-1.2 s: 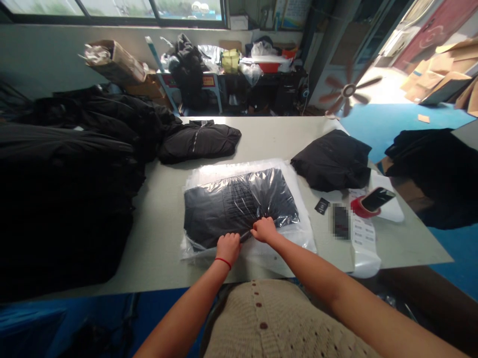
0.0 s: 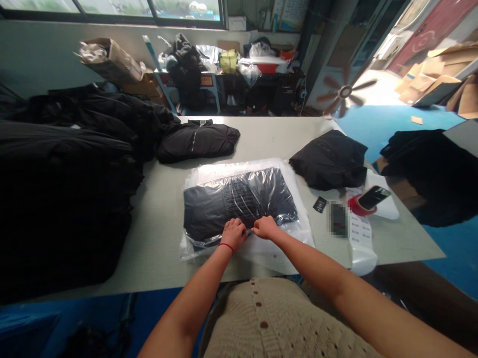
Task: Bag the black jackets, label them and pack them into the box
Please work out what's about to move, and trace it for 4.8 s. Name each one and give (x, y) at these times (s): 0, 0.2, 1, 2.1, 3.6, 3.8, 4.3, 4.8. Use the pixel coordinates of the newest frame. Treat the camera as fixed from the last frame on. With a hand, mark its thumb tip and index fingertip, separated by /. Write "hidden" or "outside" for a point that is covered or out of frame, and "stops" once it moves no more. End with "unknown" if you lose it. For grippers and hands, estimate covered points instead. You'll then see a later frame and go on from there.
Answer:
thin white adhesive liner strip: hidden hidden hidden (247, 236) (256, 228) (256, 229) (260, 226) (266, 224)
left hand: (246, 235)/(245, 233) (245, 233)/(243, 233) (245, 236)/(243, 235) (244, 237)/(244, 236) (245, 231)/(241, 235) (245, 228)/(241, 233) (246, 227)/(242, 229) (245, 226)/(241, 224)
right hand: (252, 229)/(255, 231) (251, 233)/(253, 231) (248, 235)/(249, 235) (250, 245)/(251, 244) (266, 224)/(270, 225) (265, 223)/(269, 225) (279, 222)/(279, 222) (286, 219)/(290, 217)

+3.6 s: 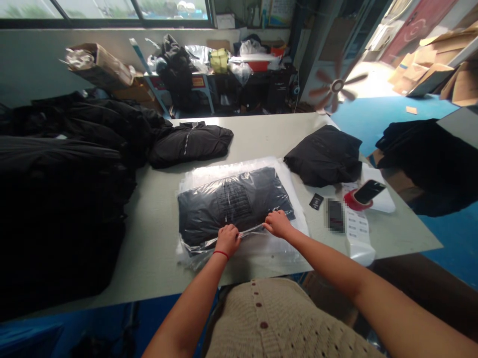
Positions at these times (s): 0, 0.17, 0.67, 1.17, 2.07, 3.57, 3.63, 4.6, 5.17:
thin white adhesive liner strip: (252, 230) (253, 230) (257, 227) (263, 225) (212, 254) (207, 256) (206, 256) (232, 275) (232, 275)
left hand: (241, 233)/(238, 237) (242, 230)/(238, 235) (243, 228)/(239, 231) (242, 228)/(237, 226) (196, 255)/(193, 264) (182, 271)/(183, 271) (181, 270)/(182, 272) (183, 255)/(179, 261) (182, 253)/(178, 261)
right hand: (263, 224)/(267, 226) (262, 224)/(266, 226) (275, 222)/(276, 222) (282, 219)/(286, 216) (227, 258)/(226, 253) (226, 248)/(228, 244) (227, 246)/(228, 244) (233, 233)/(242, 220) (239, 233)/(243, 221)

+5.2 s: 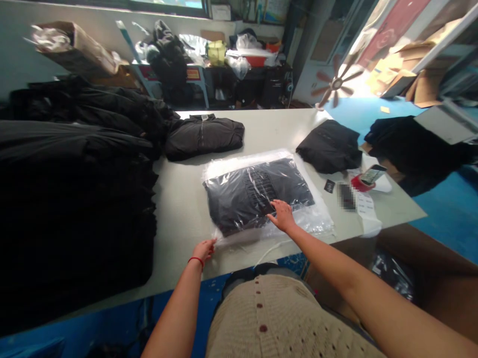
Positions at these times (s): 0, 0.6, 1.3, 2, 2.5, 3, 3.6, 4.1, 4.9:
black jacket in clear plastic bag: (257, 197) (257, 193) (260, 192) (262, 191) (265, 188) (257, 168) (266, 187) (267, 197) (264, 197)
thin white adhesive liner strip: (269, 251) (302, 208) (328, 217) hidden hidden hidden hidden hidden hidden
left hand: (219, 237)/(213, 245) (255, 210)/(253, 204) (297, 204)/(297, 199) (297, 199)/(292, 199) (302, 206)/(292, 189) (269, 160)/(262, 161) (241, 200)/(239, 195) (258, 195)/(249, 186) (260, 198)/(251, 188)
right hand: (268, 214)/(270, 204) (308, 212)/(309, 212) (339, 219)/(345, 224) (309, 197)/(312, 198) (307, 188)/(309, 191) (306, 176)/(302, 179) (315, 183)/(312, 184) (283, 195)/(283, 180) (280, 197)/(281, 183)

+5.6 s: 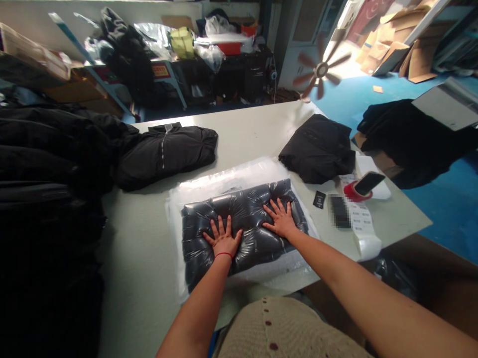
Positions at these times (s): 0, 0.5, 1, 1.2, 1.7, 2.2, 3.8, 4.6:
small white label sticker: hidden hidden hidden hidden hidden hidden (363, 211) (324, 216)

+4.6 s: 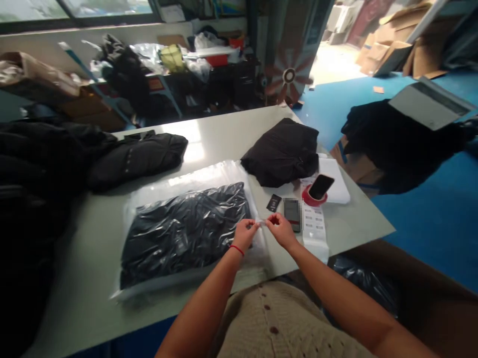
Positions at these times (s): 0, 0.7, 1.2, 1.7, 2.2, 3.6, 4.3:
black jacket in clear plastic bag: (185, 234) (185, 234) (185, 234) (185, 234) (188, 232) (286, 274) outside
small white label sticker: (262, 223) (192, 231) (192, 232) (193, 232) (195, 233) (284, 268) outside
left hand: (258, 224)/(257, 227) (187, 233)/(187, 236) (187, 234)/(188, 238) (190, 234)/(187, 238) (194, 241)/(193, 227) (250, 225)/(246, 225) (365, 330)/(351, 319)
right hand: (266, 221)/(268, 222) (197, 228)/(197, 229) (197, 229)/(197, 231) (197, 230)/(200, 227) (193, 247)/(196, 228) (346, 300)/(344, 293) outside

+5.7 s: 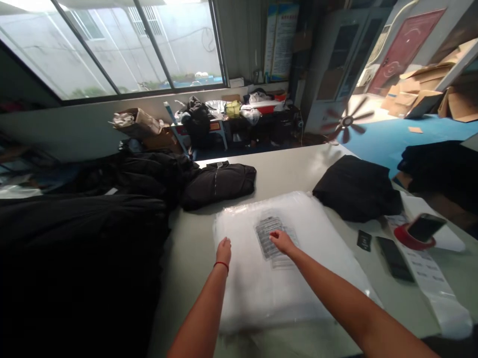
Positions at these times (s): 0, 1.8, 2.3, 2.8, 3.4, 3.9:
folded black jacket with collar tag: (219, 184) (253, 243) (255, 243) (254, 242) (256, 254) (255, 253)
left hand: (224, 237)/(225, 233) (200, 268)/(202, 263) (212, 227)/(206, 232) unknown
right hand: (269, 236)/(268, 235) (305, 250)/(301, 251) unknown

